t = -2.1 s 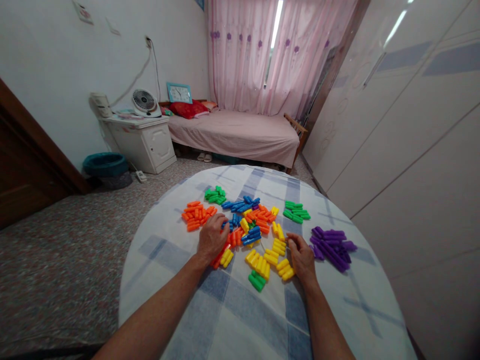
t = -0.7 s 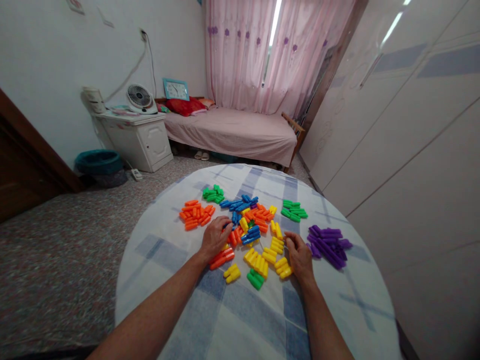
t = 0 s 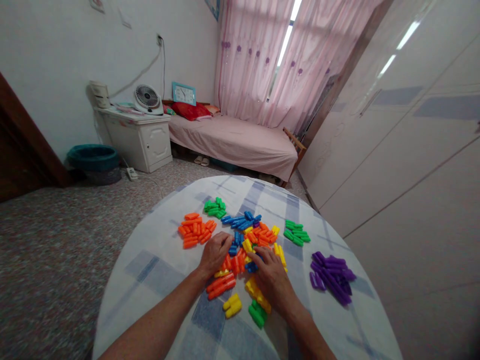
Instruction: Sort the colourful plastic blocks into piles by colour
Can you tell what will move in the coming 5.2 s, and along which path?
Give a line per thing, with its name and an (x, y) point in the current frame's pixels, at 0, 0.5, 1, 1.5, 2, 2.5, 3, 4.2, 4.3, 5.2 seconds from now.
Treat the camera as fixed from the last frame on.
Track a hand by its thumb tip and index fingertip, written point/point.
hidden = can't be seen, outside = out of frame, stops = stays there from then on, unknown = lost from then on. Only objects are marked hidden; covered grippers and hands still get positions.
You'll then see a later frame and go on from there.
long blue block: (251, 266) (267, 213) (262, 209) (260, 210) (265, 209) hidden hidden (260, 204) stops
small blue block: (248, 215) (248, 215) (248, 215) (248, 215) (248, 215) (246, 213) (253, 203) stops
bunch of blue blocks: (235, 222) (235, 222) (235, 222) (235, 222) (235, 222) (235, 222) (235, 222) (235, 223) (234, 223) (242, 214)
right hand: (261, 270)/(246, 254) (265, 219)/(267, 213) (266, 210)/(265, 204) (264, 214)/(263, 211) (265, 211)/(267, 207) (249, 209)/(249, 205) (251, 203)/(250, 202) (243, 223)/(239, 222) (242, 223)/(239, 222) (243, 219)/(244, 213)

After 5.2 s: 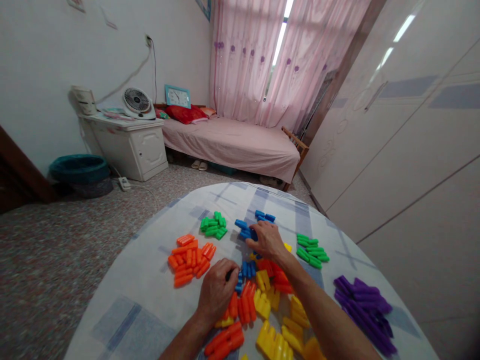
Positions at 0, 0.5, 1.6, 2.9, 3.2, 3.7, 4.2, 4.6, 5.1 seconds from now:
bunch of blue blocks: (246, 231) (255, 214) (258, 217) stops
small purple block: (263, 244) (263, 244) (263, 244) (360, 288) (370, 299) hidden hidden hidden hidden
left hand: (237, 269)/(241, 277) (238, 270)/(240, 277) (238, 270)/(240, 277) (239, 271)/(239, 274) (239, 271)/(239, 273) (239, 271)/(239, 273) (239, 271)/(239, 269) (247, 283)/(248, 269) (244, 289)/(243, 269)
right hand: (248, 239)/(249, 231) (259, 218)/(260, 212) (264, 213)/(267, 208) (350, 278)/(348, 269) (365, 300)/(361, 290) (340, 297)/(333, 285) (315, 292)/(305, 281) (313, 293)/(303, 283) (313, 295)/(303, 285)

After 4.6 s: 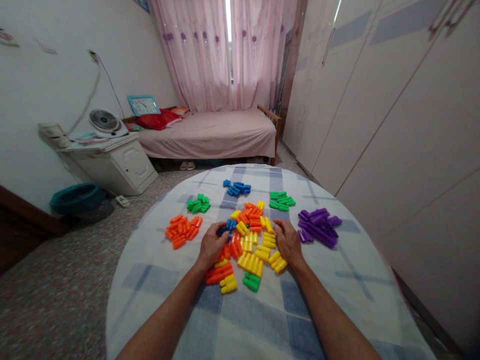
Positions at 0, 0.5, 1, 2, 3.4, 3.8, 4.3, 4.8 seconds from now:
blue three-peg block: (223, 231) (221, 232) (226, 198) (222, 196) stops
blue three-peg block: (231, 225) (231, 225) (231, 225) (219, 215) (225, 185) stops
orange block: hidden hidden (244, 219) (244, 219) (244, 219) (246, 220) (213, 213) (179, 222)
left hand: (227, 233)/(228, 225) (226, 238)/(224, 226) (227, 198)/(226, 194) (221, 221)/(223, 211) (240, 224)/(240, 223) (251, 227)/(247, 218) (215, 219)/(214, 207) (182, 223)/(177, 213)

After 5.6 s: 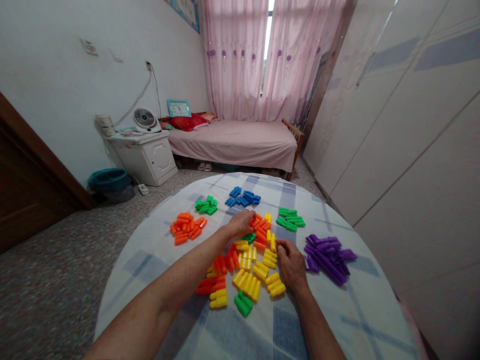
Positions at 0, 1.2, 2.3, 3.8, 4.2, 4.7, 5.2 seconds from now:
orange block: (255, 220) (170, 229) hidden hidden hidden hidden hidden
left hand: (251, 229)/(255, 219) (174, 229)/(169, 224) (248, 228)/(253, 220) (208, 246)/(211, 235) (237, 238)/(239, 229) (236, 236)/(240, 234) (234, 233)/(239, 231)
right hand: (281, 246)/(275, 244) (280, 247)/(275, 243) (281, 246)/(275, 244) (280, 246)/(275, 244) (280, 246)/(275, 244) (279, 248)/(274, 242) (255, 239)/(243, 230)

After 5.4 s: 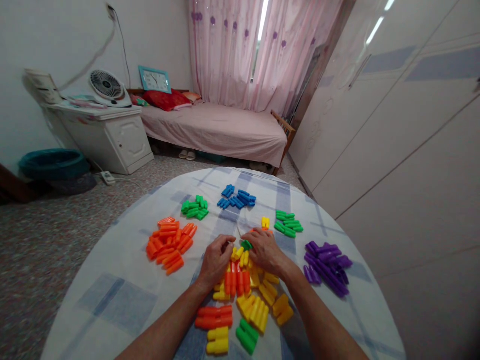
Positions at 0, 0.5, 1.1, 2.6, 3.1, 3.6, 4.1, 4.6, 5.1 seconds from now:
small green block: (247, 244) (249, 245) (282, 224) hidden hidden hidden hidden hidden hidden
bunch of small green blocks: (196, 208) (196, 208) (196, 208) (193, 205) (201, 209) (201, 209) (207, 206) (211, 205) (218, 210)
right hand: (252, 249)/(241, 240) (253, 249)/(243, 244) (285, 222)/(287, 213) (184, 212)/(189, 202) (244, 210)/(241, 202) (285, 248)/(278, 244) stops

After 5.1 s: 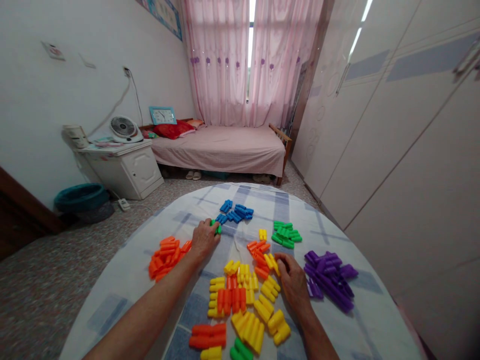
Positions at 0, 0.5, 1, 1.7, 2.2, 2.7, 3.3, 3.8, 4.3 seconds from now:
bunch of small green blocks: (215, 227) (215, 238) (215, 237) (220, 238) (221, 236) (221, 236) (222, 238) (222, 242) (220, 244)
left hand: (217, 233)/(218, 226) (217, 244)/(214, 228) (215, 239)/(207, 227) (218, 245)/(219, 231) (223, 245)/(222, 231) (220, 244)/(220, 229) (220, 240)/(219, 227) (214, 233)/(217, 228) (203, 233)/(207, 227)
right hand: (281, 261)/(274, 258) (279, 261)/(274, 258) (280, 261)/(274, 257) (280, 262)/(274, 258) (280, 262)/(274, 258) (280, 262)/(275, 257) (280, 262)/(275, 258) (280, 262)/(275, 255) (230, 253)/(230, 228)

